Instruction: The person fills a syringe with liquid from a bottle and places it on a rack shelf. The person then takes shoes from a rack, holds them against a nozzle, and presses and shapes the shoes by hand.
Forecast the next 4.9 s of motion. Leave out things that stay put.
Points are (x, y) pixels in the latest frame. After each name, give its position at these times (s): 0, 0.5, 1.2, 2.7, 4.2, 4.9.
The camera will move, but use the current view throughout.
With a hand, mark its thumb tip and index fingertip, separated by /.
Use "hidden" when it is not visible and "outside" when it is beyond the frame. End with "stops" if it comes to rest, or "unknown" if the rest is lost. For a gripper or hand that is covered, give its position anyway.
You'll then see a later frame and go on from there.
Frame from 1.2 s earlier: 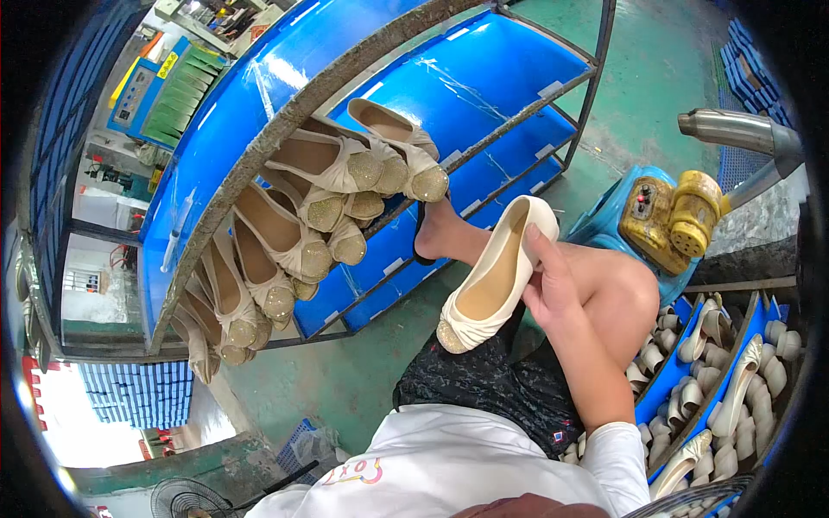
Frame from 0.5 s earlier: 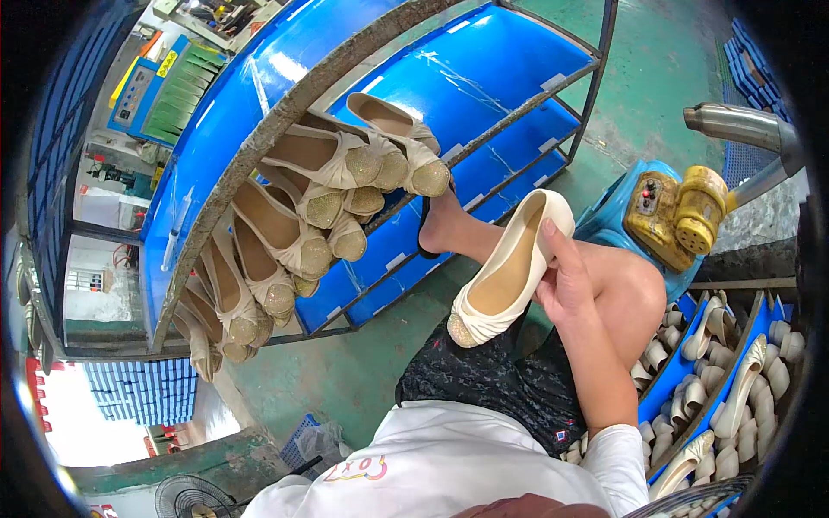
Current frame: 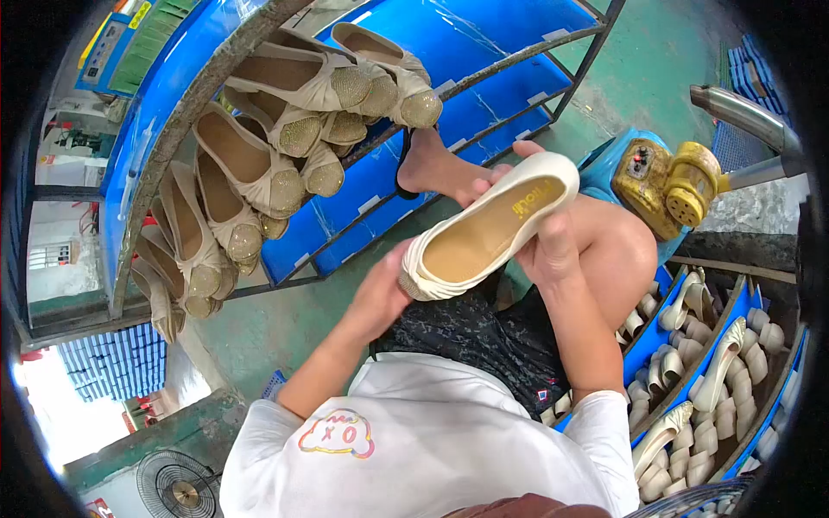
cream flat shoe with gold glitter toe: (490, 228) (407, 235) (477, 247) (482, 256) hidden outside
left hand: (396, 247)/(426, 236) (413, 251)/(359, 195) (498, 285)/(490, 204) (447, 262)/(462, 250) outside/(582, 506) unknown
right hand: (586, 232)/(520, 141) (471, 278)/(456, 204) (463, 260)/(475, 210) (562, 192)/(521, 164) unknown

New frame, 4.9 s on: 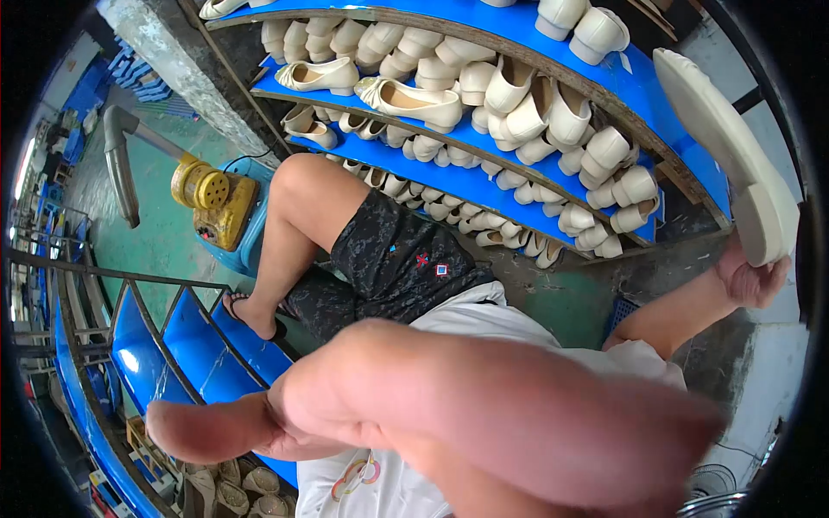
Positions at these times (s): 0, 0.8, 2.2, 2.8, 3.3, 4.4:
left hand: (229, 440)/(336, 410) (266, 286)/(342, 223) outside unknown

